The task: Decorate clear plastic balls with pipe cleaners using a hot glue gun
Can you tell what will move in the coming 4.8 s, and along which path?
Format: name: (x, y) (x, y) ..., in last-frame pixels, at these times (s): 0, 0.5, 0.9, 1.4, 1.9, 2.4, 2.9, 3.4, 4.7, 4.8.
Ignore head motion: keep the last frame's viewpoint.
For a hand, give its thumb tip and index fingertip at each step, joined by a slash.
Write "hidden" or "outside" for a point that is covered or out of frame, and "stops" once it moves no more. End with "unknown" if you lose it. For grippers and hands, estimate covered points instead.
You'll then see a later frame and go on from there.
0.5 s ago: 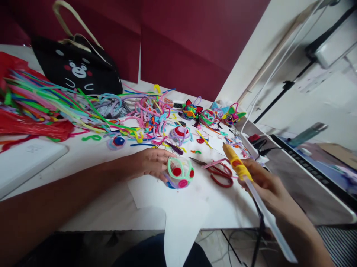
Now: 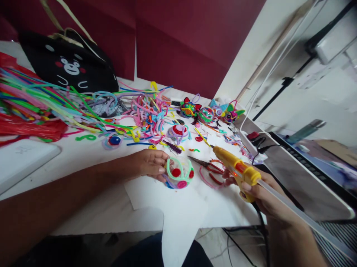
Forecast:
yellow hot glue gun: (238, 169) (236, 195) (224, 204) (216, 207) (213, 210) (212, 212) (212, 207) (218, 202) (216, 196) (216, 197)
right hand: (241, 182)/(230, 172) (244, 221)/(215, 194) (236, 226)/(212, 208) (226, 234)/(207, 203) (221, 238)/(208, 205) (223, 233)/(212, 199) (223, 233)/(212, 199) (227, 227)/(215, 197) (231, 226)/(217, 199) (228, 224)/(213, 202)

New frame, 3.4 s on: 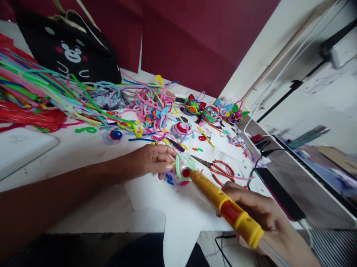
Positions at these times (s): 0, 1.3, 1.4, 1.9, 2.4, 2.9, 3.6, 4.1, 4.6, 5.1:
yellow hot glue gun: (226, 207) (227, 201) (225, 202) (223, 208) (224, 204) (229, 199) (233, 190) (231, 189) (230, 192) (228, 191)
left hand: (175, 167)/(177, 161) (176, 168)/(177, 161) (175, 168)/(177, 161) (175, 168)/(178, 161) (175, 167)/(178, 161) (175, 169)/(177, 161) (174, 166)/(178, 159) (176, 174)/(181, 157) (180, 185)/(181, 159) (179, 182)/(180, 159)
right hand: (236, 235)/(224, 201) (244, 235)/(227, 204) (240, 232)/(222, 207) (235, 239)/(218, 214) (238, 234)/(221, 209) (242, 229)/(223, 204) (248, 211)/(225, 204) (250, 216)/(223, 196) (246, 217)/(217, 195) (245, 218)/(214, 201)

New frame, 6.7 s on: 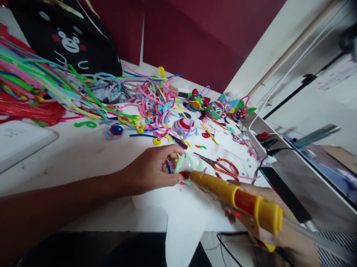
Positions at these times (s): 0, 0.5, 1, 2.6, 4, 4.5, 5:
clear plastic ball with pipe cleaner face: (186, 168) (186, 167) (186, 167) (185, 166) (185, 164) (182, 155) (181, 155)
yellow hot glue gun: (235, 197) (226, 197) (224, 195) (224, 197) (267, 204) (226, 168) (216, 170)
left hand: (183, 178)/(184, 159) (181, 178)/(186, 158) (181, 178)/(186, 158) (181, 177)/(186, 158) (181, 172)/(181, 154) (178, 160)/(177, 144) (177, 163)/(176, 148)
right hand: (248, 230)/(230, 213) (251, 229)/(229, 214) (248, 232)/(233, 217) (248, 230)/(231, 213) (275, 228)/(240, 198) (225, 178)/(225, 167) (212, 145)/(207, 146)

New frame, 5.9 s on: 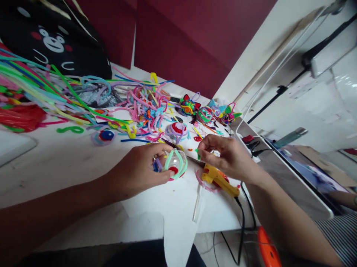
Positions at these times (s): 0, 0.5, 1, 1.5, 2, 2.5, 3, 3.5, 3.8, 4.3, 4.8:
short green pipe cleaner piece: (198, 154) (191, 159) (184, 164) (176, 169) (177, 168) (176, 168) (177, 168) (176, 167) stops
left hand: (170, 171)/(173, 155) (173, 174)/(176, 157) (172, 174)/(168, 167) (170, 174)/(176, 157) (170, 174)/(175, 157) (172, 174)/(176, 158) (172, 173)/(175, 155) (170, 167)/(175, 151) stops
right hand: (203, 154)/(202, 156) (177, 168)/(178, 169) (173, 168)/(175, 170) (189, 166)/(180, 164) (189, 181)/(177, 172) (190, 183)/(175, 168) (193, 187)/(181, 174) (192, 187)/(182, 175) (192, 186)/(180, 175) (191, 184)/(180, 175) (195, 186)/(184, 175)

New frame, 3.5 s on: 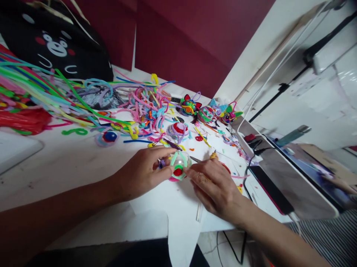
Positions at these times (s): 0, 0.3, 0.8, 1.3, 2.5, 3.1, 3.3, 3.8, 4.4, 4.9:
clear plastic ball with pipe cleaner face: (178, 165) (178, 165) (178, 166) (177, 164) (172, 152) (169, 141) (170, 141) (173, 145) (173, 153) (173, 162)
short green pipe cleaner piece: (178, 167) (178, 167) (178, 168) (176, 166) (166, 144) (157, 133) (158, 134) (162, 137) (162, 145) (164, 151)
left hand: (172, 167)/(177, 151) (173, 167)/(177, 151) (172, 166)/(178, 150) (171, 166)/(176, 149) (165, 146)/(170, 142) (158, 137)/(163, 131) (159, 137)/(164, 131) (161, 141)/(168, 136) (166, 146)/(172, 142) (168, 151)/(173, 148)
right hand: (195, 186)/(184, 174) (194, 185)/(183, 174) (194, 183)/(183, 174) (198, 185)/(187, 174) (228, 152)/(221, 148) (229, 147)/(225, 144) (231, 147)/(226, 144) (228, 149)/(222, 145) (228, 149)/(221, 147) (225, 151)/(218, 149)

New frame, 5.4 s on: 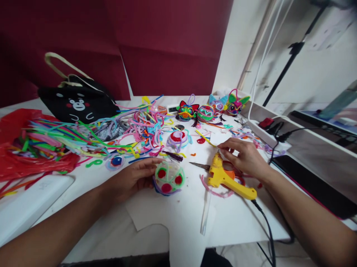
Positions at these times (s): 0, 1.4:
clear plastic ball with pipe cleaner face: (168, 178) (170, 187)
left hand: (160, 170)/(164, 162) (147, 177)/(161, 176)

